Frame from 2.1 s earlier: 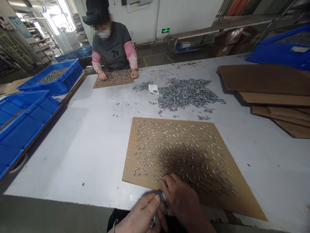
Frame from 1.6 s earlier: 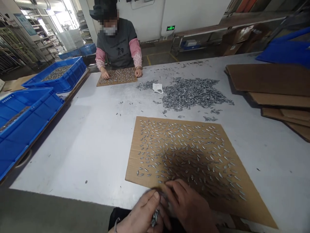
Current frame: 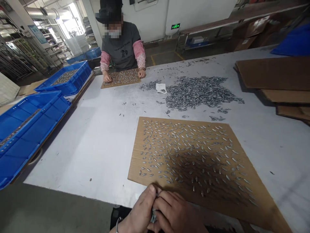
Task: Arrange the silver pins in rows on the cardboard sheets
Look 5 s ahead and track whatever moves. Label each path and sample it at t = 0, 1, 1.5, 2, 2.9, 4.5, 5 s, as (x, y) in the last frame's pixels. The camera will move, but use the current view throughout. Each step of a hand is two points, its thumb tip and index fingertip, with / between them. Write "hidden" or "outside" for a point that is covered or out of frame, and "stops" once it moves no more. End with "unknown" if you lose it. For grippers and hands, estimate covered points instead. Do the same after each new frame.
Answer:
handful of silver pins: (154, 217) (149, 206) (149, 205) (147, 204) (143, 202) (152, 202) (151, 205)
right hand: (160, 204)/(156, 210) (160, 167)/(159, 172) (160, 164)/(161, 171) (155, 203)/(151, 205) (153, 164)/(153, 170) unknown

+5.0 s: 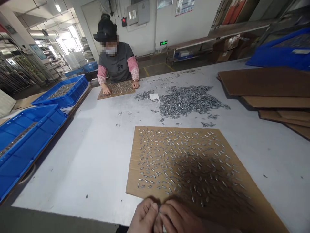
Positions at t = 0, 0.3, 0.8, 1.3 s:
handful of silver pins: (151, 222) (151, 225) (150, 229) outside
left hand: (156, 201)/(154, 216) (150, 199)/(153, 219) (151, 198)/(158, 218) (147, 198)/(159, 211)

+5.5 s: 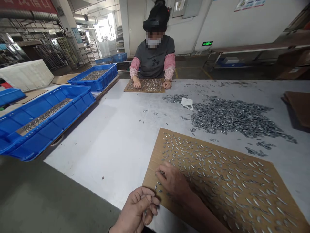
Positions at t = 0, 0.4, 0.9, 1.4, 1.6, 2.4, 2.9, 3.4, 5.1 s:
handful of silver pins: hidden (153, 212) (162, 228) (155, 228) (152, 228) (156, 226) hidden hidden hidden
left hand: (154, 195)/(153, 195) (152, 192)/(162, 199) (164, 206)/(167, 216) (161, 208)/(159, 221) (158, 202)/(160, 222) (154, 198)/(169, 222) (172, 214)/(171, 228) (158, 204)/(159, 220) unknown

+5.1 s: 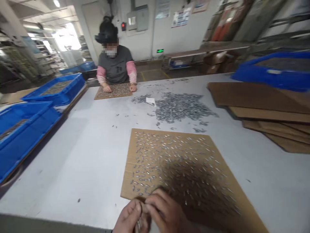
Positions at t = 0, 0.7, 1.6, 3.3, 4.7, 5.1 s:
handful of silver pins: hidden (117, 209) (125, 197) (128, 204) hidden hidden
right hand: (150, 201)/(148, 207) (139, 163)/(141, 170) (135, 173)/(135, 177) (137, 165)/(137, 171) (139, 149)/(138, 150) (132, 192)/(132, 196)

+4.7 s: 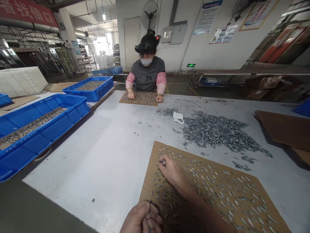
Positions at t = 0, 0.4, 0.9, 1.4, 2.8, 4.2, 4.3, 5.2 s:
right hand: (162, 163)/(160, 164) (152, 210)/(151, 215) (161, 159)/(159, 163) (161, 155)/(161, 158) (189, 140)/(183, 139) (176, 186)/(177, 197) (173, 184)/(173, 193) (160, 154)/(161, 157)

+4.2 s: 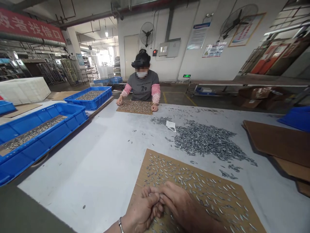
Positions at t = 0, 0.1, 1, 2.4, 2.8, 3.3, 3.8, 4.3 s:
small bunch of silver pins: hidden hidden (137, 176) (146, 188) (146, 187) (151, 194) (156, 202) (154, 198)
left hand: (163, 192)/(160, 197) (160, 188)/(157, 192) (139, 167)/(140, 168) (148, 173)/(154, 181) (147, 172)/(154, 181) (144, 171)/(154, 177) (158, 187)/(166, 197) (157, 186)/(164, 195)
right hand: (163, 193)/(163, 204) (160, 191)/(160, 199) (153, 162)/(153, 165) (158, 153)/(157, 155) (157, 153)/(157, 156) (147, 197)/(146, 194) (188, 178)/(186, 184) (199, 167)/(201, 171)

